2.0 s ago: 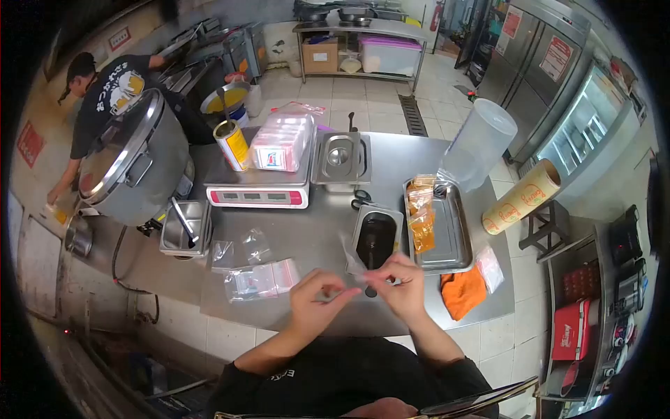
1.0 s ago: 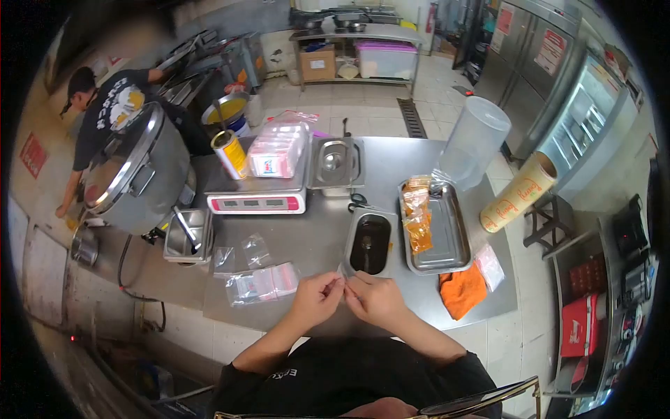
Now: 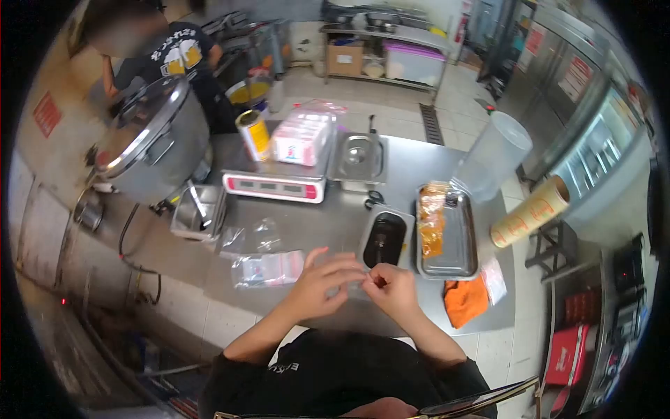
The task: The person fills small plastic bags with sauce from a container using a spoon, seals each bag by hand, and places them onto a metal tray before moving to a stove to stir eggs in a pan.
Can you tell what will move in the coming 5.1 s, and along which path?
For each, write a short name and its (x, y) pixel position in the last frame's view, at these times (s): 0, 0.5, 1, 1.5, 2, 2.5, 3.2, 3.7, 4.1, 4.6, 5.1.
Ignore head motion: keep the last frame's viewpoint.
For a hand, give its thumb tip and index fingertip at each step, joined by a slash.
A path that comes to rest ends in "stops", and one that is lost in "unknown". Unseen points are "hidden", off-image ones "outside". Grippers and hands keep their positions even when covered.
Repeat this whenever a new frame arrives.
black long-handled spoon: (378, 253) (385, 254) (399, 268) (415, 260) (435, 263) (450, 228) (458, 207) (458, 215) (449, 244) (393, 258) (393, 258)
small clear zip bag: (362, 281) (326, 264) (346, 273) (333, 268) (354, 251) (382, 236) (384, 228) (384, 225) (378, 226) (403, 245) (407, 268)
left hand: (347, 284)/(356, 264) (337, 274)/(329, 240) (343, 260)/(353, 258) (334, 264)/(337, 251) (364, 266)/(360, 234) (391, 251)/(388, 221) (398, 239)/(390, 211) (400, 233)/(393, 206) (389, 241)/(383, 204) (398, 250)/(400, 224) (401, 260)/(400, 257)
right hand: (366, 280)/(373, 281) (385, 276)/(383, 264) (418, 264)/(416, 261) (453, 256)/(447, 252) (472, 261)/(468, 258) (494, 223)/(488, 218) (506, 190)/(500, 184) (497, 215)/(492, 209) (491, 249)/(489, 243) (415, 249)/(419, 247) (425, 270)/(426, 265)

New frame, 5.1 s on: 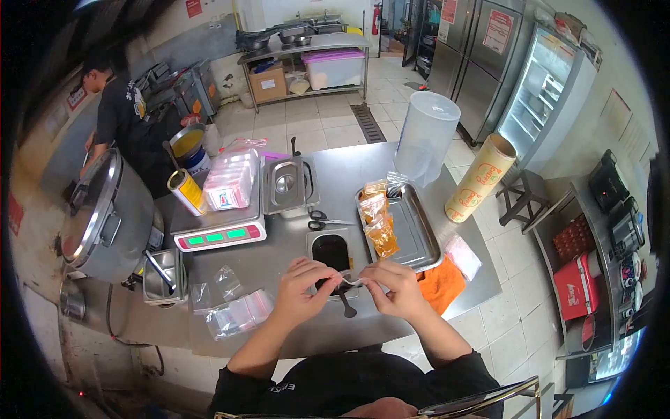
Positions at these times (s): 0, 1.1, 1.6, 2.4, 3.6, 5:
small clear zip bag: (348, 285) (378, 284) (413, 219) (401, 197) stops
small clear zip bag: hidden hidden hidden (306, 295) (321, 309) (318, 314)
left hand: (337, 280)/(334, 277) (362, 289)/(359, 287) (263, 310)/(253, 306) (303, 301)/(298, 297) (319, 304)/(314, 304) (320, 312)/(310, 284)
right hand: (365, 282)/(363, 278) (424, 265)/(423, 259) (415, 216)/(411, 210) (313, 305)/(310, 295) (328, 311)/(337, 311) (328, 319)/(321, 301)

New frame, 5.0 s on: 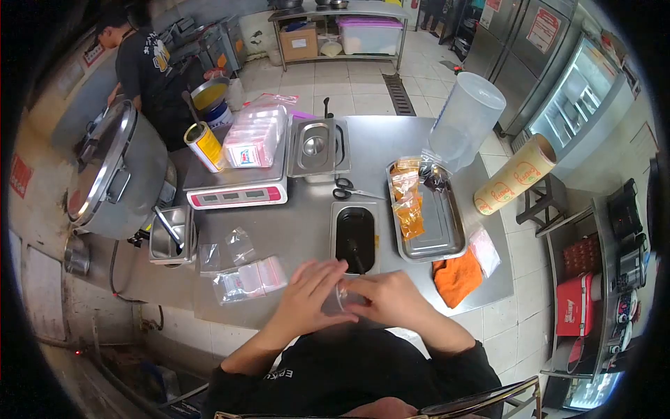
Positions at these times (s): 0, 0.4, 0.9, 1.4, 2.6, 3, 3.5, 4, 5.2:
black long-handled spoon: (357, 262) (357, 262) (363, 270) (394, 254) (424, 208) (423, 200) (434, 195) (431, 213) (365, 265)
small clear zip bag: (341, 299) (308, 287) (302, 279) (301, 274) (353, 234) (353, 228) (352, 220) (341, 225) (384, 281)
left hand: (343, 296)/(337, 265) (325, 305)/(317, 264) (314, 293)/(311, 261) (318, 289)/(305, 254) (366, 250)/(357, 220) (371, 240)/(359, 212) (370, 228)/(356, 197) (359, 238)/(345, 201) (361, 263)/(358, 261)
right hand: (351, 304)/(346, 284) (371, 309)/(359, 290) (376, 277)/(373, 270) (428, 243)/(421, 241) (471, 198)/(465, 194) (474, 179)/(466, 176) (488, 185)/(481, 178) (485, 214)/(480, 209) (401, 278)/(401, 269)

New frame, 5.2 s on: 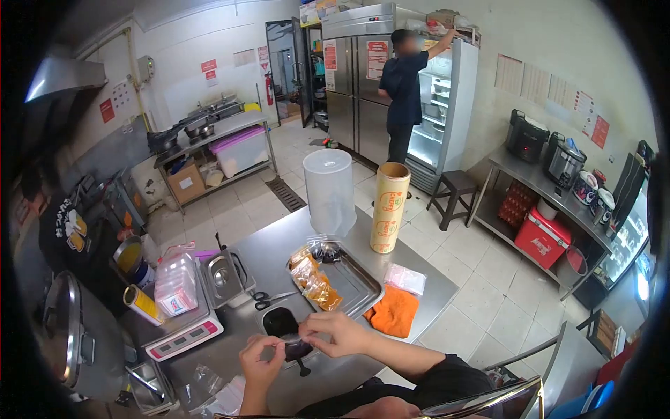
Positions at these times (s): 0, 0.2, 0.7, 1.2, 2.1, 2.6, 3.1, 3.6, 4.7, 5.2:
small clear zip bag: (294, 347) (299, 348) (328, 341) (357, 336) (361, 335) (324, 244) (321, 250) stops
small clear zip bag: hidden hidden hidden hidden hidden hidden hidden (239, 388) (207, 373) hidden
left hand: (280, 343)/(276, 343) (287, 345)/(283, 344) (321, 344)/(316, 342) (351, 338)/(350, 334) (359, 344)/(357, 343) (243, 399)/(239, 399) (247, 391)/(236, 388) (235, 385)/(235, 388) (210, 369)/(206, 368) unknown
right hand: (310, 339)/(306, 334) (314, 343)/(311, 337) (344, 334)/(343, 331) (367, 330)/(363, 326) (369, 326)/(362, 323) (331, 245)/(331, 241) (323, 245)/(316, 238) (310, 306)/(304, 303) (511, 332)/(472, 304) unknown

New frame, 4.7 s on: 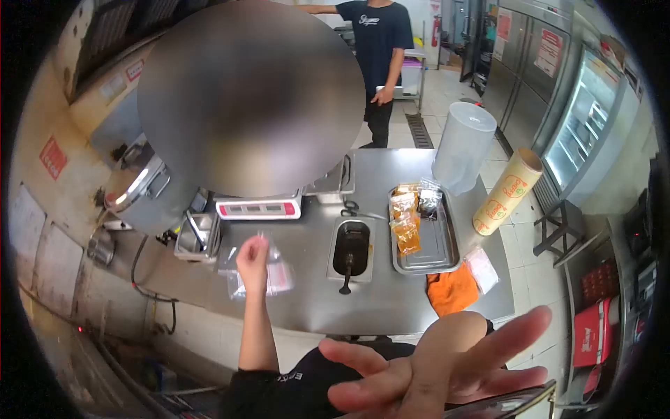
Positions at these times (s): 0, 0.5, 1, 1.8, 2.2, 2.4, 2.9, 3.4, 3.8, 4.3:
black long-handled spoon: (348, 272) (348, 272) (348, 272) (348, 272) (348, 272) (348, 272) (348, 272) (346, 266) (344, 261) (343, 255)
small clear zip bag: (259, 243) hidden hidden (458, 186) (371, 257) (370, 272) (350, 262) (356, 258) (340, 261) (302, 272)

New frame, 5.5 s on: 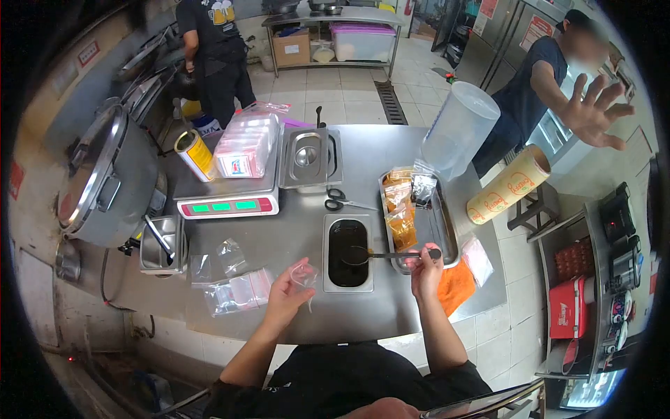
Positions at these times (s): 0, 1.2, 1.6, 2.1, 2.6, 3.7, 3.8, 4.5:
black long-handled spoon: (389, 255) (366, 291) (369, 272) (371, 277) (388, 257) (425, 223) (425, 222) (424, 228)
small clear zip bag: (305, 281) (271, 293) (287, 290) (290, 289) (292, 287) (353, 247) (351, 246) (349, 240)
left hand: (315, 293)/(304, 260) (287, 300)/(265, 267) (302, 299)/(285, 270) (302, 298)/(290, 267) (305, 299)/(290, 265) (367, 262)/(354, 230) (367, 260)/(354, 229) (367, 252)/(349, 221)
right hand: (425, 248)/(427, 243) (471, 229)/(482, 205) (375, 277)/(375, 266) (386, 271)/(388, 264) (424, 248)/(427, 242) (469, 213)/(471, 205) (468, 209)/(471, 201) (463, 215)/(470, 201)

